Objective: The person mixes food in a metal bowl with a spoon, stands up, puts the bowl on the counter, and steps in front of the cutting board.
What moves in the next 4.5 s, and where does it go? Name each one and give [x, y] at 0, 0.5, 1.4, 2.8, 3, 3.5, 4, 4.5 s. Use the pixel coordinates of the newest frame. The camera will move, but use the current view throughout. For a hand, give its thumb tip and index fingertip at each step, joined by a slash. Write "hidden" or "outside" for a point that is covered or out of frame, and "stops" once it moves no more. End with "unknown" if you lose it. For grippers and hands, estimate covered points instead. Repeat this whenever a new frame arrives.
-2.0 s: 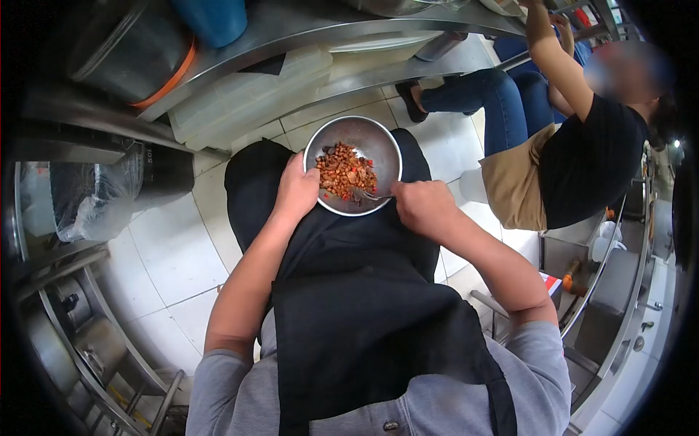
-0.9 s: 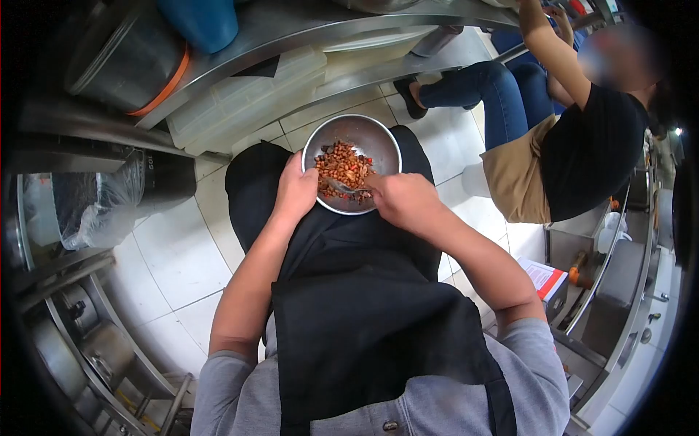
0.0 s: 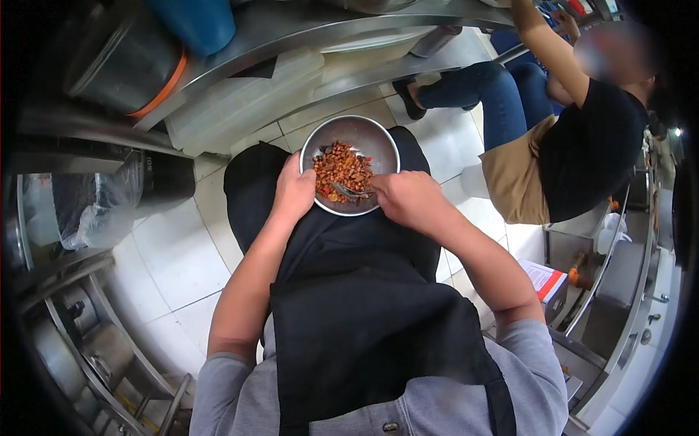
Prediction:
metal spoon: [357, 194] [355, 194] [343, 200] [348, 197] [348, 196] [346, 202] [348, 202] [361, 172]
right hand: [383, 196]/[381, 191] [378, 195]/[377, 192] [369, 209]/[367, 199] [378, 207]/[375, 202] [379, 205]/[376, 201] [371, 214]/[368, 199] [372, 209]/[365, 194] [384, 183]/[381, 175]

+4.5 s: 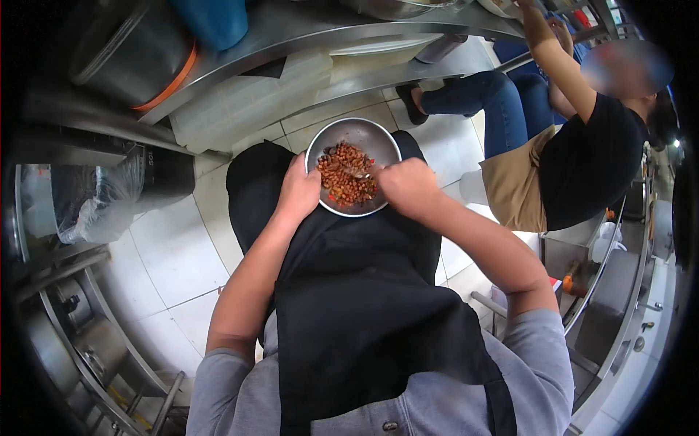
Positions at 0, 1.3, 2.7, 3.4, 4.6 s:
metal bowl with food: [353, 167] [356, 161] [371, 168] [357, 150] [373, 163]
metal spoon: [365, 175] [376, 153] [381, 180] [380, 172] [410, 163]
left hand: [313, 170]/[316, 155] [321, 167]/[326, 146] [340, 160]/[350, 147] [318, 157]/[321, 138] [336, 164]/[337, 153]
right hand: [387, 188]/[384, 179] [394, 161]/[399, 158] [400, 198]/[404, 198] [407, 192]/[409, 192] [428, 186]/[429, 181]

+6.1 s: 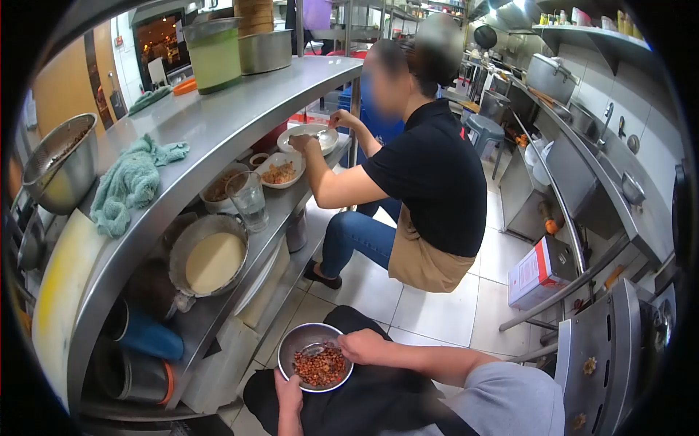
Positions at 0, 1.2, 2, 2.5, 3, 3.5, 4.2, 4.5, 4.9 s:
metal spoon: [324, 347] [314, 347] [311, 349] [310, 350] [314, 347] [321, 351] [320, 343] [336, 360] [326, 359]
right hand: [342, 349]/[348, 345] [334, 351]/[339, 347] [329, 353]/[331, 348] [327, 354]/[331, 350] [332, 352]/[333, 347] [340, 356]/[340, 350] [341, 349]/[340, 343] [356, 361]/[350, 356] [343, 359]/[340, 352]

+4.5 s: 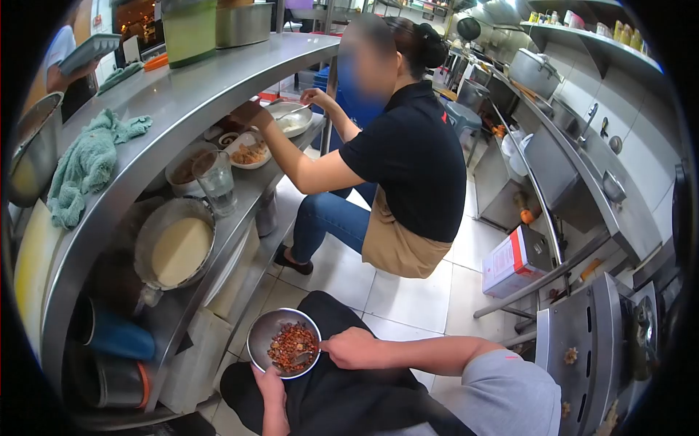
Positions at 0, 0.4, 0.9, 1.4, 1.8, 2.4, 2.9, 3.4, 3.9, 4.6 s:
metal spoon: [312, 352] [301, 351] [297, 344] [302, 330] [290, 347] [299, 335] [293, 347] [293, 354] [284, 351] [281, 350]
right hand: [333, 353]/[327, 348] [320, 351]/[315, 343] [317, 346]/[311, 339] [317, 326]/[316, 321] [317, 349]/[315, 346] [314, 331]/[317, 331] [310, 336]/[312, 333] [312, 348]/[308, 348] [305, 349]/[304, 348] [299, 349]/[300, 349]

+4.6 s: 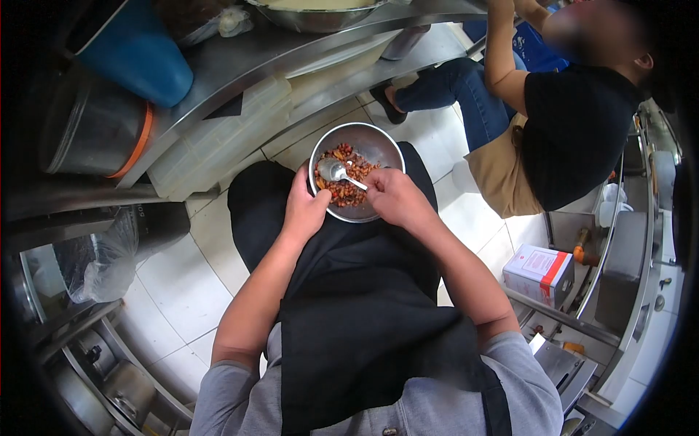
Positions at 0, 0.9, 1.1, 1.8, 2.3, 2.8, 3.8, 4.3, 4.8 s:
metal spoon: [346, 178] [335, 187] [336, 185] [375, 206] [375, 202] [369, 206] [390, 148] [387, 172] [377, 187]
right hand: [370, 190]/[368, 190] [355, 201]/[355, 202] [355, 199]/[356, 201] [398, 215]/[396, 213] [398, 210]/[399, 208] [394, 215]/[395, 212] [419, 173]/[420, 170] [405, 199]/[405, 190] [400, 207]/[398, 201]

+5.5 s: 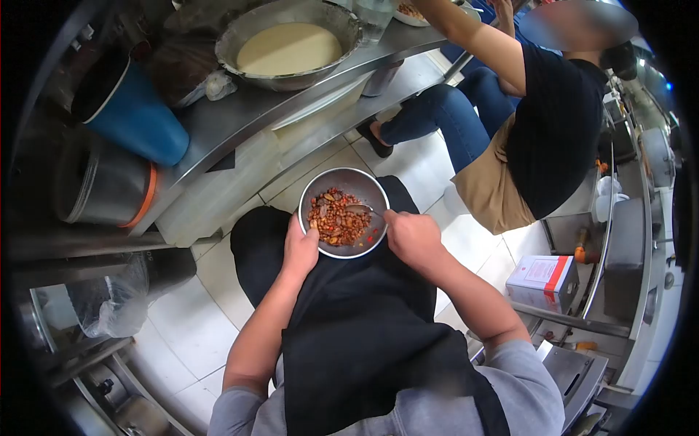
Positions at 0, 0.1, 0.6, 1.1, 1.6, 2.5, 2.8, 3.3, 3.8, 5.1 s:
metal spoon: [369, 210] [373, 200] [370, 207] [369, 208] [375, 204] [359, 196] [359, 226] [376, 207] [362, 215] [366, 216]
right hand: [394, 227]/[394, 224] [397, 222]/[398, 218] [396, 226]/[395, 222] [391, 227]/[390, 221] [396, 227]/[395, 220] [381, 216]/[380, 209] [387, 241]/[384, 237] [395, 221]/[398, 217] [383, 231]/[385, 228] [390, 219]/[395, 219]

